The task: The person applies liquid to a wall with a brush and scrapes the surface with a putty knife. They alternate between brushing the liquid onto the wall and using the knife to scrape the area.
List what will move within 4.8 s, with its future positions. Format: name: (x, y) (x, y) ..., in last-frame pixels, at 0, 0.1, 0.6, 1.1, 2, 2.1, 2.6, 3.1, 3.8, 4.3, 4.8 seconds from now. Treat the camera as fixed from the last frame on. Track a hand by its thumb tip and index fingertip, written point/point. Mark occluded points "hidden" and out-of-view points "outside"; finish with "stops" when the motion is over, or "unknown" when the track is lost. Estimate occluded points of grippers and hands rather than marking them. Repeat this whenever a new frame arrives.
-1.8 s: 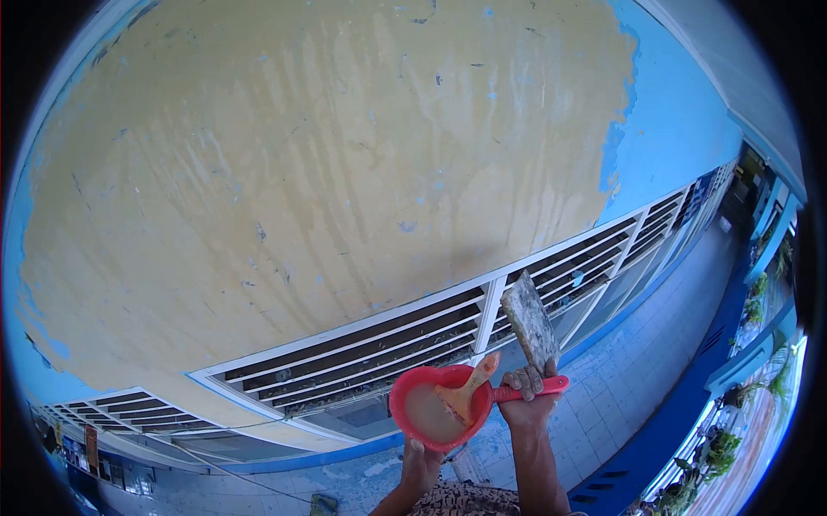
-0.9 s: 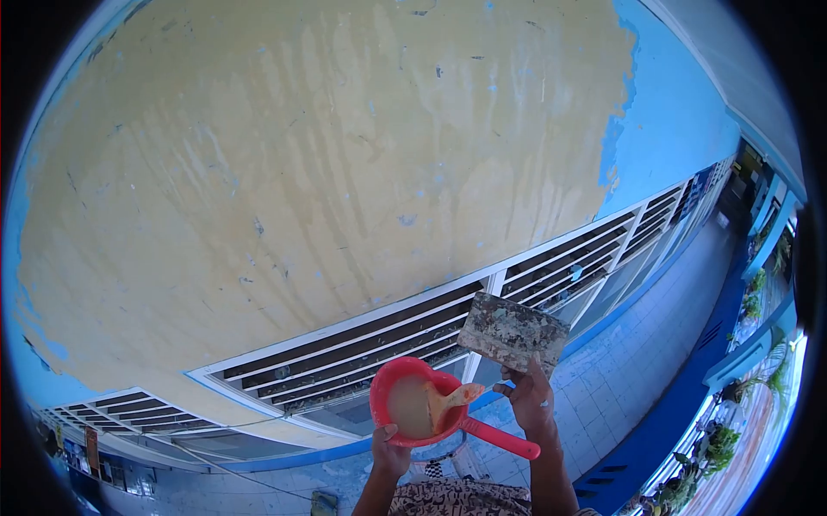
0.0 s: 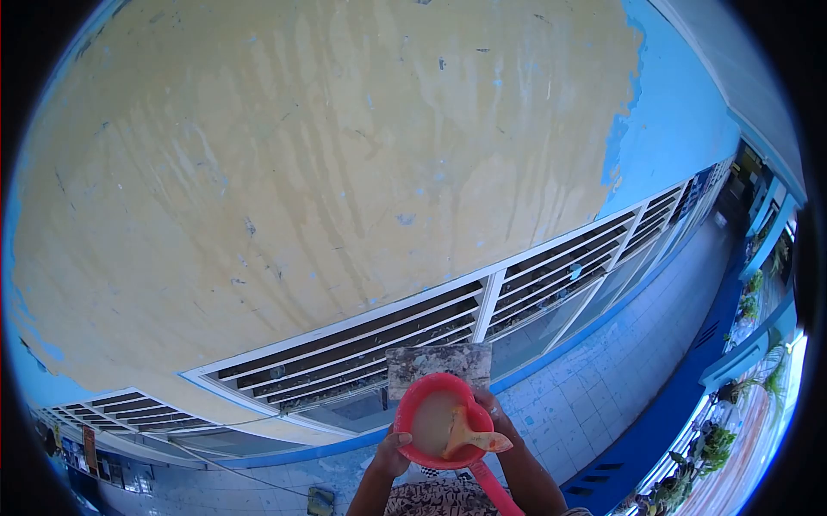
red plastic water dipper: (439, 420) (442, 421) (438, 421) (437, 424) (435, 424) (433, 423) (437, 424) (425, 403) (428, 392) stops
wide paintbrush with orange-tipped handle: (468, 433) (470, 437) (465, 435) (467, 438) (463, 437) (461, 436) (467, 437) (452, 410) (445, 396) (437, 391) (451, 388)
stained rectangular putty knife: (439, 365) (427, 371) (414, 377) (403, 378) (412, 373) (413, 370) (410, 375) (384, 369) stops
right hand: (469, 381)/(449, 389) (466, 384)/(446, 391) (464, 404)/(439, 409) (432, 363)/(419, 345) (448, 379)/(444, 379) (456, 385)/(450, 384) (482, 420)/(475, 416) (486, 411)/(483, 405) (454, 400)/(454, 371) (428, 392)/(435, 392) (453, 391)/(453, 378)

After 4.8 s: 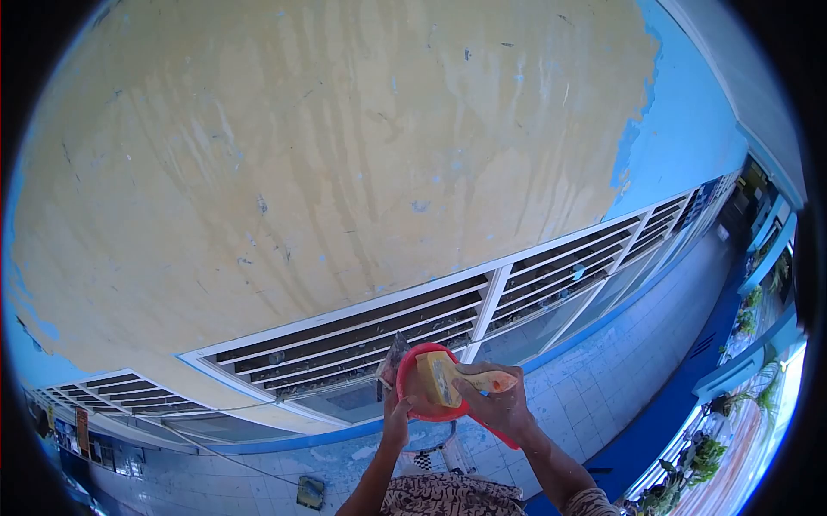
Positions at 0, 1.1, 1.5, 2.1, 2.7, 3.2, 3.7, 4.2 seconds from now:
red plastic water dipper: (429, 383) (434, 385) (438, 385) (435, 384) (446, 317) (450, 266) (356, 350) (371, 369)
wide paintbrush with orange-tipped handle: (456, 379) (506, 362) (497, 370) (492, 369) (550, 100) outside outside outside
stained rectangular putty knife: (393, 359) (393, 357) (396, 357) (396, 359) (367, 248) (391, 372) (277, 320) (309, 334)
left hand: (411, 395)/(408, 374) (409, 397)/(410, 377) (411, 400)/(409, 378) (410, 395)/(413, 382) (376, 278)/(404, 278) (362, 191)/(406, 230) (284, 329)/(333, 314) (317, 362)/(350, 341)
right hand: (459, 382)/(459, 369) (513, 354)/(514, 351) (499, 363)/(501, 359) (503, 360)/(505, 354) (610, 97)/(589, 94) outside outside outside

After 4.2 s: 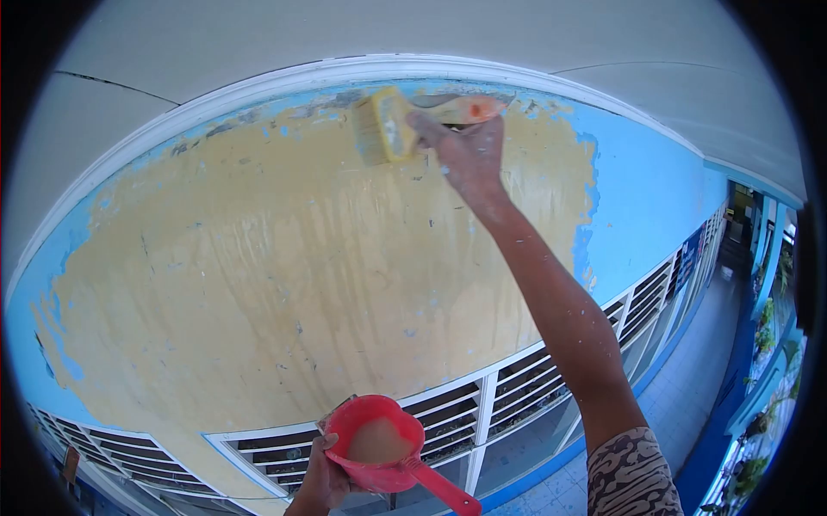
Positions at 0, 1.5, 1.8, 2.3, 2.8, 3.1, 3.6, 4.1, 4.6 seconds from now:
red plastic water dipper: (375, 445) (366, 489) (382, 477) (403, 478) (389, 484) (409, 474) (399, 479) (404, 476) (392, 479)
wide paintbrush with orange-tipped handle: (410, 121) (579, 124) (359, 107) (299, 144) (564, 142) (395, 174) (576, 132) (499, 122) (525, 113)
stained rectangular putty knife: (329, 418) (318, 477) (332, 461) (355, 461) (346, 466) (367, 454) (357, 463) (362, 464) (349, 463)
left hand: (335, 433)/(360, 428) (339, 487)/(348, 480) (344, 484)/(352, 476) (368, 483)/(378, 476) (369, 475)/(380, 472) (385, 463)/(397, 462) (369, 469)/(385, 470) (369, 480)/(386, 480) (365, 477)/(381, 478)
right hand: (410, 116)/(417, 108) (587, 114)/(592, 121) (358, 125)/(356, 103) (298, 130)/(307, 127) (567, 142)/(572, 137) (430, 198)/(406, 188) (578, 138)/(573, 129) (514, 153)/(503, 137) (525, 117)/(527, 109)

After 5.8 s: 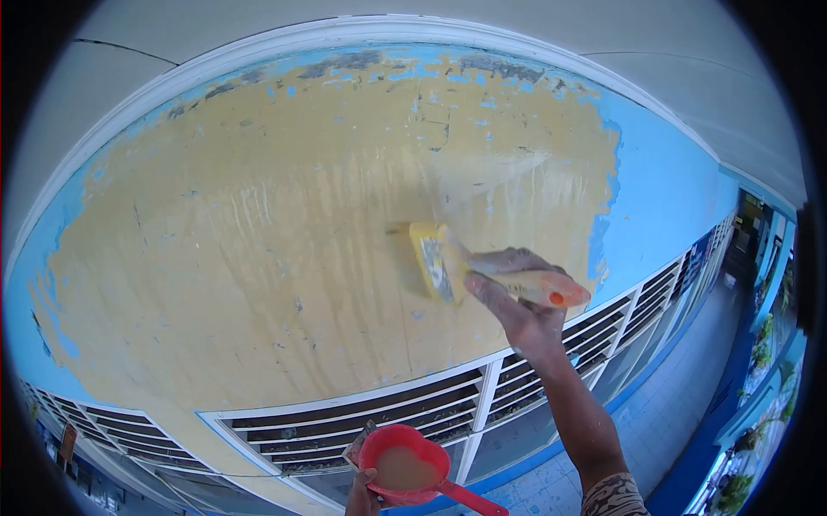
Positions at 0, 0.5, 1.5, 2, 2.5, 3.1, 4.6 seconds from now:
red plastic water dipper: (404, 464) (433, 466) (453, 461) (466, 472) (379, 439) (307, 411) (304, 380)
wide paintbrush with orange-tipped handle: (465, 268) (447, 464) (469, 435) (484, 446) (382, 408) (297, 376) (288, 353)
stained rectangular putty knife: (358, 445) (390, 441) (411, 431) (447, 423) (525, 419) (521, 256) (514, 219)
left hand: (364, 472)/(375, 464) (398, 474)/(406, 464) (414, 469)/(425, 462) (429, 478)/(439, 469) (345, 451)/(355, 439) (275, 427)/(281, 415) (289, 398)/(280, 393)
right hand: (473, 284)/(475, 272) (453, 457)/(457, 451) (449, 488)/(459, 465) (452, 470)/(468, 451) (522, 418)/(527, 413) (515, 274)/(504, 236) (499, 239)/(488, 197)

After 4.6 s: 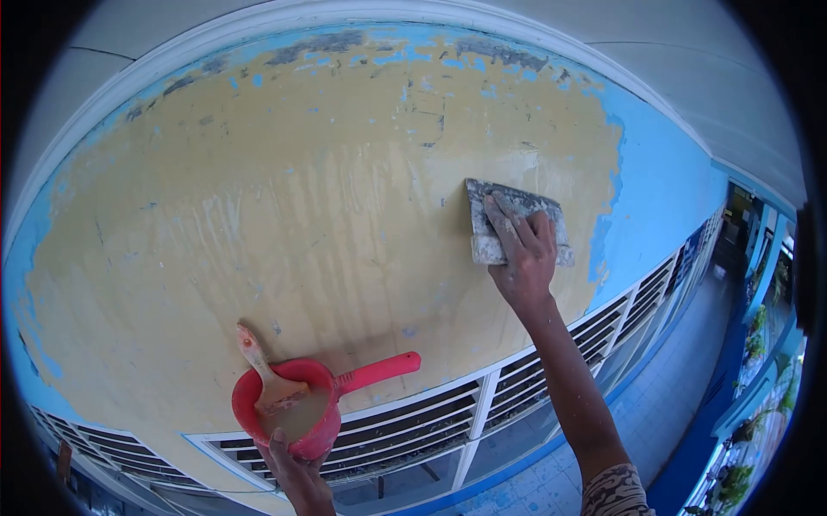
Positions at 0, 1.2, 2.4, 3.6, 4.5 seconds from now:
red plastic water dipper: (288, 409) (297, 381) (319, 363) stops
wide paintbrush with orange-tipped handle: (269, 379) (274, 346) (301, 324) stops
stained rectangular putty knife: (518, 224) (503, 130) (488, 115) (514, 115) (462, 105)
left hand: (273, 432)/(264, 420) (288, 404)/(267, 392) (311, 381)/(286, 374) stops
right hand: (501, 247)/(490, 199) (494, 160)/(460, 103) (466, 122)/(453, 75) (492, 121)/(482, 78) (442, 123)/(408, 74)

